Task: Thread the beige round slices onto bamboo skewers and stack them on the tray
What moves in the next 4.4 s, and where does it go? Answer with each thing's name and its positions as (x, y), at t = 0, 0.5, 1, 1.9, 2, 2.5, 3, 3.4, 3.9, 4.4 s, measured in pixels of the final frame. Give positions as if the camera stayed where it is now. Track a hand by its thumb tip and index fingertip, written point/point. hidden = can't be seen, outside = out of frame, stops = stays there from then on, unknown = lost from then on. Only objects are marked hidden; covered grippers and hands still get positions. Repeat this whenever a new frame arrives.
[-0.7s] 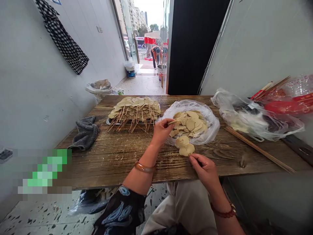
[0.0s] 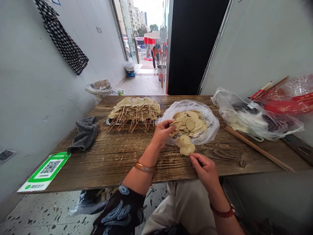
beige round slice: (175, 123) (174, 124) (174, 124) (176, 125) (177, 125) (180, 127) (180, 129) stops
left hand: (179, 127)/(177, 124) (178, 127)/(176, 124) (179, 127)/(177, 126) (180, 128)/(177, 128) (180, 128)/(177, 128) (183, 129)/(181, 128) (185, 132)/(181, 131) (186, 132)/(181, 130) (185, 132)/(181, 131) (187, 134)/(182, 132)
right hand: (192, 158)/(187, 157) (191, 158)/(187, 157) (191, 158)/(187, 158) (192, 157)/(188, 157) (192, 157)/(188, 157) (193, 156)/(189, 156) (191, 157)/(187, 157) (190, 156)/(186, 157) (189, 157)/(185, 157) (194, 145)/(195, 139)

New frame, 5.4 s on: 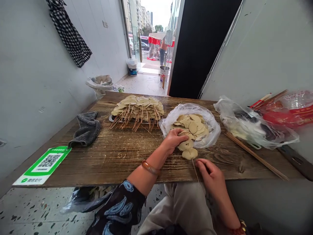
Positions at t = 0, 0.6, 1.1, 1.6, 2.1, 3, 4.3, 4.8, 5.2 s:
bamboo skewer with beige slices: (189, 153) (191, 152) (192, 152) (191, 152) (192, 151) (190, 147) (194, 143) stops
beige round slice: (185, 134) (185, 134) (185, 132) (185, 133) (186, 133) (187, 131) (192, 129) stops
left hand: (191, 138)/(187, 135) (193, 138)/(187, 137) (190, 133)/(190, 136) (192, 136)/(189, 138) (192, 135)/(191, 137) (192, 134)/(189, 132) (195, 133)/(198, 134) (196, 139)/(196, 137) (198, 141)/(198, 140)
right hand: (198, 163)/(195, 160) (194, 161)/(190, 160) (195, 161)/(191, 159) (194, 161)/(190, 160) (195, 159)/(191, 158) (193, 155)/(188, 157) (195, 155)/(190, 157) stops

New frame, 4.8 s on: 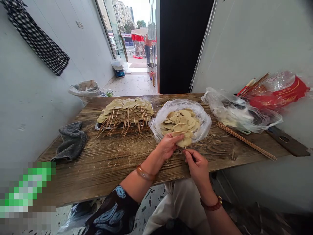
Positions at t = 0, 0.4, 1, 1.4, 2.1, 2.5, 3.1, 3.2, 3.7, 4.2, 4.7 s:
bamboo skewer with beige slices: (184, 141) (185, 142) (184, 144) (184, 145) (183, 146) (182, 145) (195, 140) (197, 141) (204, 137) stops
beige round slice: (181, 128) (182, 128) (179, 129) (179, 130) (179, 131) (178, 132) (193, 127) (194, 127) (203, 124) (208, 124) (207, 125)
left hand: (185, 136)/(186, 134) (187, 138)/(188, 137) (184, 134)/(183, 130) (183, 132)/(182, 131) (180, 130)/(180, 131) (182, 132)/(179, 131) (168, 122)/(169, 123) (166, 121)/(167, 123) (166, 123)/(167, 123) (172, 134)/(172, 133) (173, 124)/(173, 123)
right hand: (187, 152)/(184, 156) (187, 151)/(184, 155) (187, 152)/(184, 155) (186, 153)/(183, 156) (186, 153)/(183, 155) (185, 153)/(182, 156) (199, 150)/(193, 150) (201, 149)/(196, 150) (206, 147)/(202, 147) (210, 147)/(205, 147) (209, 148)/(202, 147)

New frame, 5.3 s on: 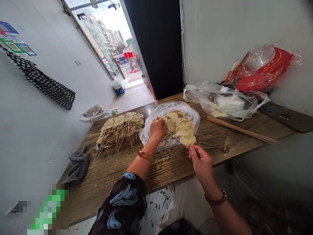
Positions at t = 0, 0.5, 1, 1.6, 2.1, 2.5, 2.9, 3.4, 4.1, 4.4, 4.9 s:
bamboo skewer with beige slices: (187, 138) (187, 139) (179, 146) (191, 138) (189, 140) (188, 140) (188, 140) (183, 145) (176, 154) stops
beige round slice: (186, 125) (185, 127) (174, 133) (188, 126) (186, 127) (185, 128) (185, 128) (178, 133) (169, 144) stops
beige round slice: hidden hidden hidden hidden hidden (159, 130) (157, 130) (161, 134) (155, 134) stops
left hand: (164, 125)/(165, 125) (161, 126)/(158, 126) (156, 133)/(155, 132) (158, 137)/(161, 133) (161, 136)/(163, 134) (162, 133)/(164, 134) (155, 126)/(156, 129) (162, 133)/(161, 130) (156, 135)/(157, 131) stops
right hand: (191, 148)/(187, 148) (190, 150)/(186, 149) (184, 154)/(182, 156) (193, 148)/(193, 148) (191, 149)/(190, 149) (191, 151)/(189, 150) (191, 150)/(188, 150) (188, 154)/(185, 155) (183, 162)/(183, 166) stops

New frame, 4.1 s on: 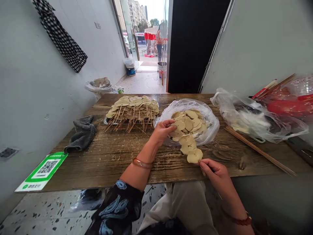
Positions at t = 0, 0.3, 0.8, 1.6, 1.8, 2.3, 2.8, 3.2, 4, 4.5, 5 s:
right hand: (200, 164)/(197, 167) (199, 164)/(196, 167) (198, 163)/(195, 165) (197, 162)/(194, 164) (198, 163)/(194, 165) (197, 163)/(193, 164) (197, 163)/(194, 165) (197, 163)/(193, 164) (197, 162)/(193, 164) stops

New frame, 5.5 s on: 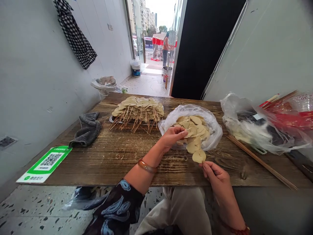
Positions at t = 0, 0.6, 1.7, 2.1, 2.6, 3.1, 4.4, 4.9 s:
bamboo skewer with beige slices: (198, 153) (196, 152) (186, 149) (185, 148) (188, 143) (187, 141) (187, 144) (185, 146)
beige round slice: (188, 133) (187, 131) (182, 129) (182, 129) (185, 127) (184, 124) (183, 125) (180, 125)
left hand: (189, 133)/(187, 135) (188, 132)/(187, 133) (184, 129)/(190, 126) (185, 129)/(189, 129) (186, 130)/(191, 130) (189, 134)/(190, 130) (180, 123)/(185, 124) (180, 125)/(179, 125)
right hand: (204, 164)/(199, 167) (202, 164)/(196, 165) (191, 163)/(188, 160) (190, 161)/(187, 160) (192, 157)/(188, 155) (190, 157)/(186, 155) (191, 158)/(187, 156) (189, 159)/(185, 157)

